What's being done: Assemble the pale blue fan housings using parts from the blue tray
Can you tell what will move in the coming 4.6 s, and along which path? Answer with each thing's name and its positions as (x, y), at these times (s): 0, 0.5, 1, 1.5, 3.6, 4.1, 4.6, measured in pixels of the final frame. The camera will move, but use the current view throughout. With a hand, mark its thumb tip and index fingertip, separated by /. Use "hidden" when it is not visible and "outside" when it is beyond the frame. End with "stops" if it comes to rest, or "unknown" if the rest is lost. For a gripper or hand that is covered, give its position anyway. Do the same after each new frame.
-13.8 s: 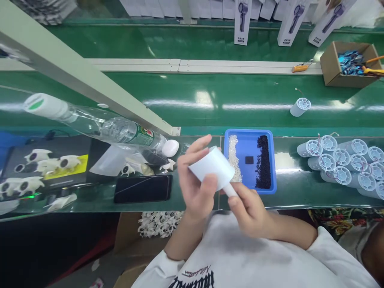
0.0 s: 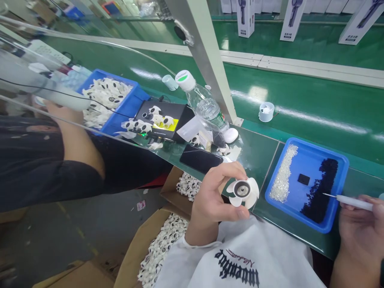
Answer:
pale blue fan housing: (266, 112) (266, 112) (266, 112) (266, 112) (310, 202) (341, 245) hidden
white fan impeller: (242, 191) (243, 193) (251, 169) (252, 158) stops
left hand: (252, 222)/(245, 184) (251, 228)/(245, 187) (255, 175)/(255, 162) (258, 160)/(259, 151) (310, 174)/(296, 178) (311, 186)/(302, 191) (280, 173)/(295, 191)
right hand: (370, 206)/(372, 205) (369, 205)/(368, 204) (372, 203)/(364, 201) (371, 203)/(359, 200) unknown

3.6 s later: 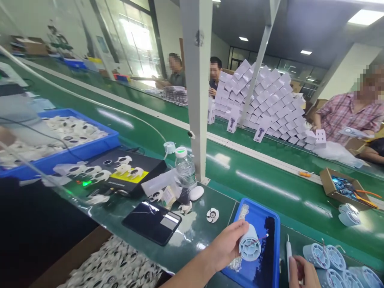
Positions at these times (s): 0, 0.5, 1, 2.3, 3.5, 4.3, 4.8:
pale blue fan housing: (249, 242) (260, 266) outside outside (310, 287) (307, 285) hidden
white fan impeller: (212, 215) (212, 215) (212, 215) (212, 215) (227, 235) (209, 221) (209, 221)
white fan impeller: hidden hidden (238, 257) (193, 235) (210, 246) (188, 234) (192, 228)
left hand: (251, 224)/(246, 233) (253, 235)/(250, 245) (234, 229)/(243, 241) (207, 229)/(202, 221) (233, 241)/(220, 239) (196, 210)/(195, 227) (187, 204)/(195, 216)

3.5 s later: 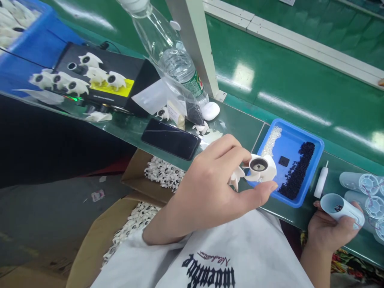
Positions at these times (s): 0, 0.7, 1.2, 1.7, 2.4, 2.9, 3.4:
pale blue fan housing: (342, 210) (340, 209) hidden hidden (326, 205) (304, 185) (301, 179)
white fan impeller: (260, 168) (232, 146) (232, 146) (239, 143) (301, 191) (303, 187) (299, 177)
white fan impeller: (236, 178) (203, 160) (208, 153) (226, 144) (283, 198) hidden hidden
left hand: (273, 178)/(251, 171) (208, 130)/(213, 151) (195, 120)/(208, 140) (239, 141)/(234, 140) (308, 206)/(306, 177) (304, 209)/(313, 182) (296, 206)/(302, 182)
right hand: (344, 216)/(354, 206) (338, 210)/(351, 203) unknown

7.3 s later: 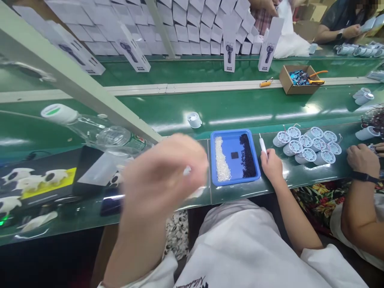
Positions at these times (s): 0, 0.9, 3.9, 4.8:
white electric screwdriver: (263, 146) (236, 137) (225, 159) (232, 148)
pale blue fan housing: (194, 120) (169, 140) (208, 148) (195, 136)
right hand: (262, 153)/(263, 155) (240, 141)/(240, 142) (216, 169)/(201, 182) (229, 158)/(216, 171)

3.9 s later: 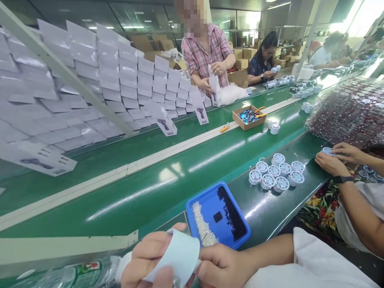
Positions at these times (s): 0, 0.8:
white electric screwdriver: (196, 266) (201, 242)
pale blue fan housing: (175, 258) (160, 242)
left hand: (172, 251)/(164, 269) (158, 246)/(147, 237)
right hand: (192, 276)/outside (204, 247)/(200, 259)

